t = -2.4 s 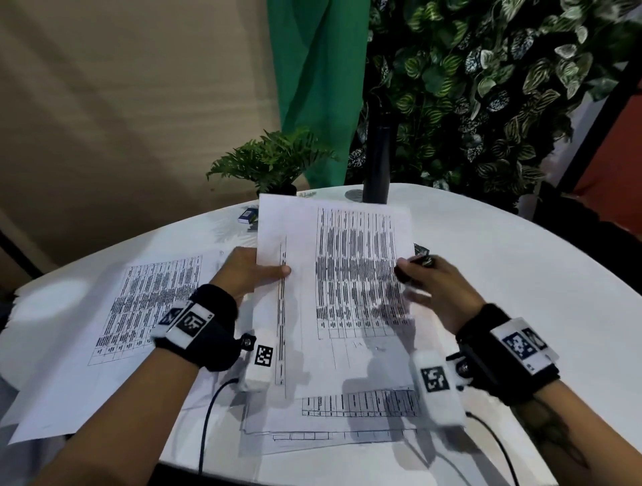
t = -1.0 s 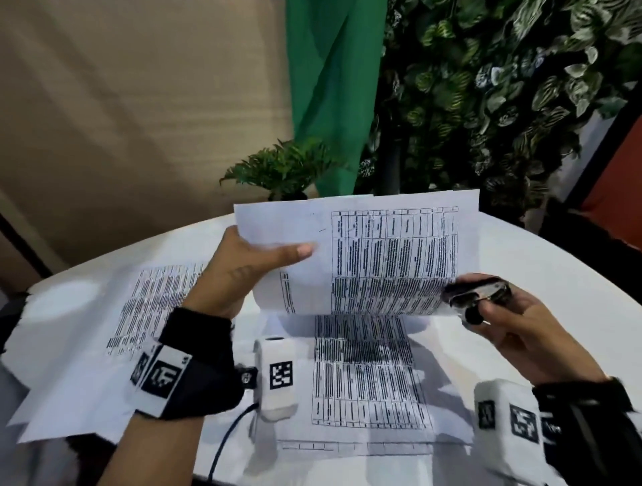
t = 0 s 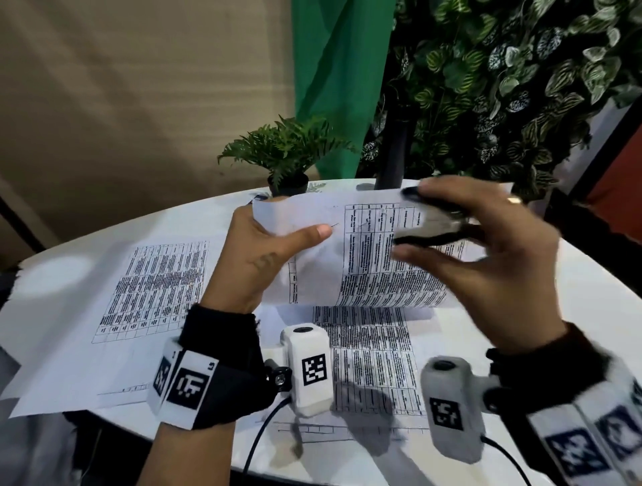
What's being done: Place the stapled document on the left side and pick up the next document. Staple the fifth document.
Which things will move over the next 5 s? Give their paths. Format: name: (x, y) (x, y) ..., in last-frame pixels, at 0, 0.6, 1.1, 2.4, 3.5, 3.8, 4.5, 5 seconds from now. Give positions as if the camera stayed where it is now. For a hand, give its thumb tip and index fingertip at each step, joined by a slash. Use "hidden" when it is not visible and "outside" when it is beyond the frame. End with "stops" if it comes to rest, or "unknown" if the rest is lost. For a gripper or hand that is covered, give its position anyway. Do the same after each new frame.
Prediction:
black staple remover: (437, 217) (353, 235) (356, 233) (379, 233) (429, 255) (426, 217) (421, 220) (413, 240)
left hand: (337, 233)/(324, 208) (334, 231)/(330, 210) (336, 231)/(332, 212) (345, 217)/(333, 227) (340, 235)/(328, 208) (331, 221)/(285, 165) (383, 233)/(348, 236) (370, 237)/(349, 240)
right hand: (392, 250)/(415, 189) (339, 251)/(339, 216) (332, 245)/(345, 218) (347, 231)/(356, 244) (401, 251)/(409, 246) (398, 212)/(398, 202) (394, 211)/(399, 213) (378, 267)/(384, 218)

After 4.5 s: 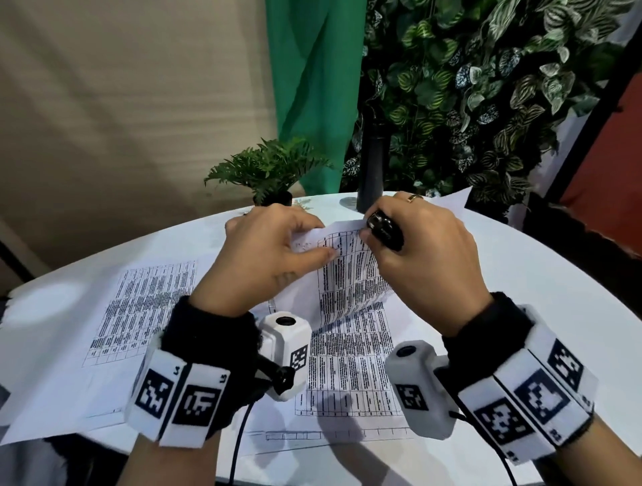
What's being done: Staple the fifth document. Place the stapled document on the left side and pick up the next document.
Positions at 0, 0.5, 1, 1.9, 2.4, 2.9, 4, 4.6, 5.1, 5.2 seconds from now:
black staple remover: (385, 229) (376, 247) (350, 253) (354, 251) (379, 233) (422, 260) (415, 235) (350, 329) stops
printed paper document: (346, 269) (347, 264) (346, 261) (344, 261) (344, 259) (340, 265) (226, 195) (105, 344) stops
left hand: (347, 243)/(322, 247) (338, 247)/(323, 251) (344, 250)/(320, 257) (334, 252)/(339, 245) (332, 245)/(327, 245) (329, 246)/(326, 246) (167, 195)/(163, 193) (123, 282)/(81, 259) (304, 289)/(286, 287) (300, 291)/(285, 299)
right hand: (360, 223)/(366, 224) (347, 273)/(348, 229) (340, 269)/(333, 228) (329, 260)/(332, 236) (344, 254)/(354, 219) (398, 291)/(402, 255) (427, 259)/(399, 231) (332, 344)/(343, 338) stops

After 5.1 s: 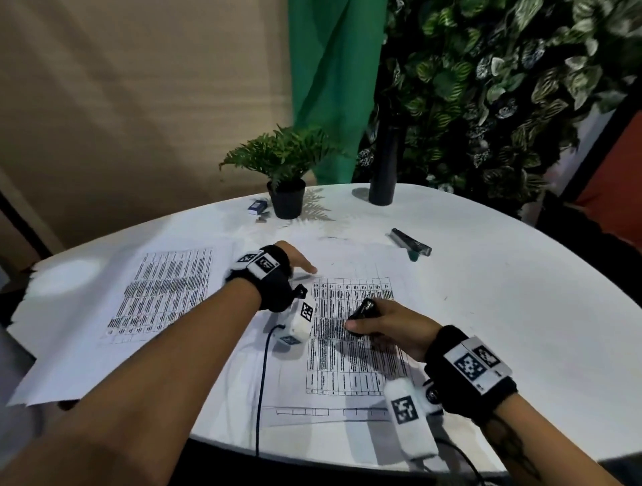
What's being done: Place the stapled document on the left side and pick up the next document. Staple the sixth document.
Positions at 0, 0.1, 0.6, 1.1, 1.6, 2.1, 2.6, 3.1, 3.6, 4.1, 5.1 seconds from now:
black staple remover: (363, 315) (363, 314) (407, 304) (439, 212) (442, 194) (466, 236) (472, 241) (451, 271) (449, 301) (455, 300) (354, 258)
printed paper document: (345, 324) (345, 324) (355, 307) (362, 225) (351, 203) (346, 214) (350, 226) (344, 231) (339, 259) (357, 261) (341, 259)
left hand: (315, 274)/(297, 272) (311, 276)/(295, 283) (306, 267)/(294, 263) (304, 205)/(300, 200) (295, 191)/(292, 173) (293, 218)/(299, 185) (288, 269)/(295, 247) (293, 285)/(298, 246) (313, 249)/(249, 176) (341, 254)/(334, 249) (343, 247)/(329, 253)
right hand: (343, 325)/(351, 318) (343, 325)/(349, 318) (386, 320)/(400, 316) (439, 224)/(419, 210) (447, 202)/(425, 188) (485, 263)/(449, 227) (498, 263)/(456, 228) (463, 296)/(434, 260) (463, 328)/(433, 291) (474, 328)/(441, 289) (348, 263)/(336, 236)

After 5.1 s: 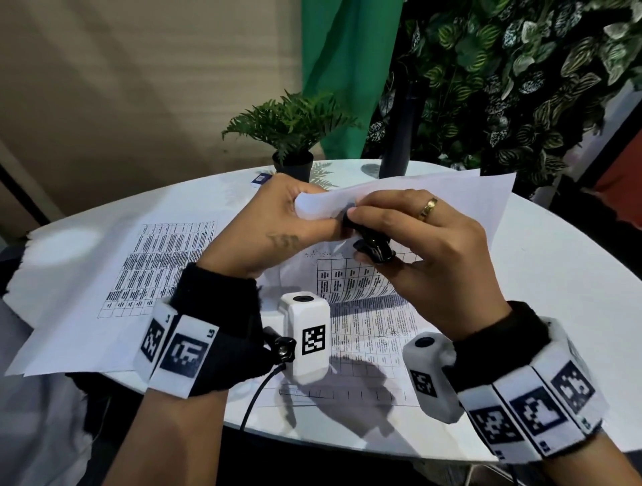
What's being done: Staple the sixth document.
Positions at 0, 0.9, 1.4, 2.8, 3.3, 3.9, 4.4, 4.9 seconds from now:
black staple remover: (370, 238) (383, 225) (387, 211) (467, 236) (451, 209) (400, 204) (391, 203) (420, 188)
printed paper document: (379, 240) (373, 230) (390, 234) (382, 221) (385, 218) (382, 220) stops
left hand: (359, 225)/(341, 232) (354, 214)/(354, 205) (361, 205)/(347, 217) (376, 194)/(345, 172) (396, 199)/(376, 201) (400, 196)/(385, 198) (387, 209)/(376, 210) (389, 195)/(376, 197)
right hand: (362, 243)/(351, 213) (353, 237)/(361, 203) (344, 220)/(370, 200) (467, 264)/(443, 223) (412, 234)/(438, 181) (393, 204)/(386, 176) (385, 203)/(386, 188) (387, 209)/(407, 165)

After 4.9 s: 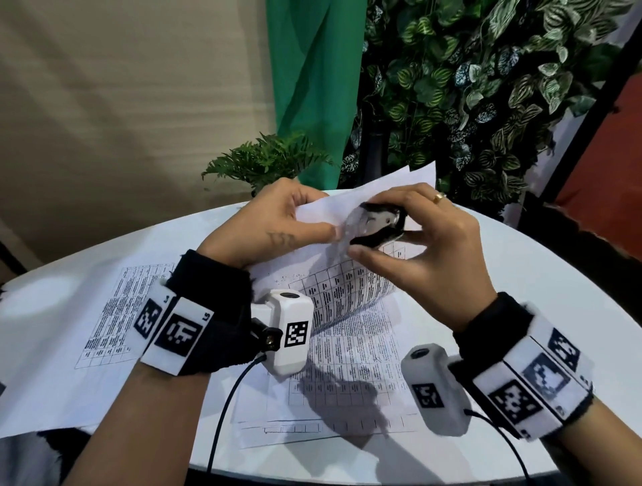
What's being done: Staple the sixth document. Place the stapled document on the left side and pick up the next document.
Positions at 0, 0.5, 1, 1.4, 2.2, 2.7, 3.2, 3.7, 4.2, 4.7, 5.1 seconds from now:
black staple remover: (378, 224) (395, 233) (387, 246) (387, 224) (403, 284) (438, 264) (462, 231) (465, 191) (403, 266) (365, 312) (370, 314)
printed paper document: (346, 256) (345, 256) (344, 256) (345, 254) (344, 259) (348, 258) (342, 221) (330, 150) (104, 334) (113, 340) (113, 340)
left hand: (351, 232)/(342, 233) (368, 223)/(352, 230) (360, 224)/(354, 235) (357, 215)/(346, 229) (360, 221)/(344, 222) (354, 221)/(341, 221) (263, 200)/(246, 200) (272, 197)/(253, 167) (123, 317)/(99, 317) (222, 275)/(201, 252) (306, 304)/(279, 287)
right hand: (351, 245)/(365, 205) (347, 221)/(354, 244) (353, 227)/(359, 230) (349, 217)/(353, 227) (393, 281)/(392, 284) (415, 271)/(422, 264) (422, 231)/(432, 232) (428, 164)/(437, 167) (352, 307)/(360, 313) (351, 330)/(364, 330) (355, 329)/(365, 330)

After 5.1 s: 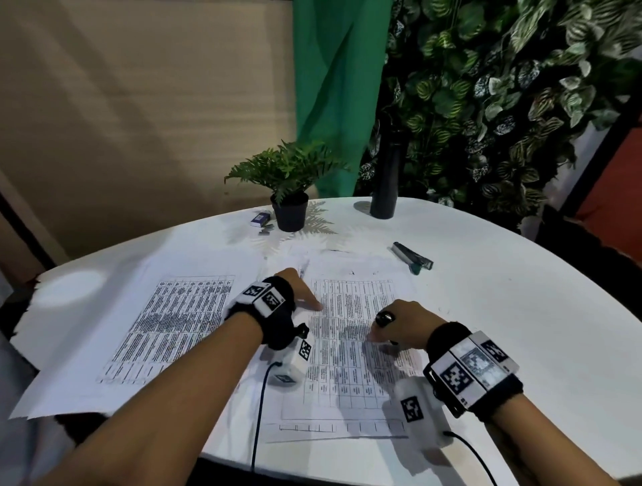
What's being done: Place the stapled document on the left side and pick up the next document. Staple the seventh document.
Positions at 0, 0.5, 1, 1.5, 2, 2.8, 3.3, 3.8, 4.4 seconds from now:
black staple remover: (384, 319) (395, 318) (441, 242) (475, 219) (543, 197) (507, 295) (405, 257) (359, 262) (365, 267)
printed paper document: (349, 334) (360, 332) (357, 278) (372, 243) (406, 155) (390, 277) (382, 274) (373, 270) (370, 275)
left hand: (321, 306)/(294, 290) (315, 285)/(300, 286) (306, 228)/(298, 221) (313, 201)/(296, 177) (319, 185)/(320, 153) (345, 263)/(328, 238) (346, 261)/(342, 241) stops
right hand: (369, 333)/(379, 335) (379, 332)/(386, 333) (413, 237)/(425, 236) (437, 213)/(450, 214) (495, 179)/(503, 181) (476, 273)/(474, 282) (371, 280)/(383, 237) (342, 274)/(342, 237) (344, 268)/(347, 249)

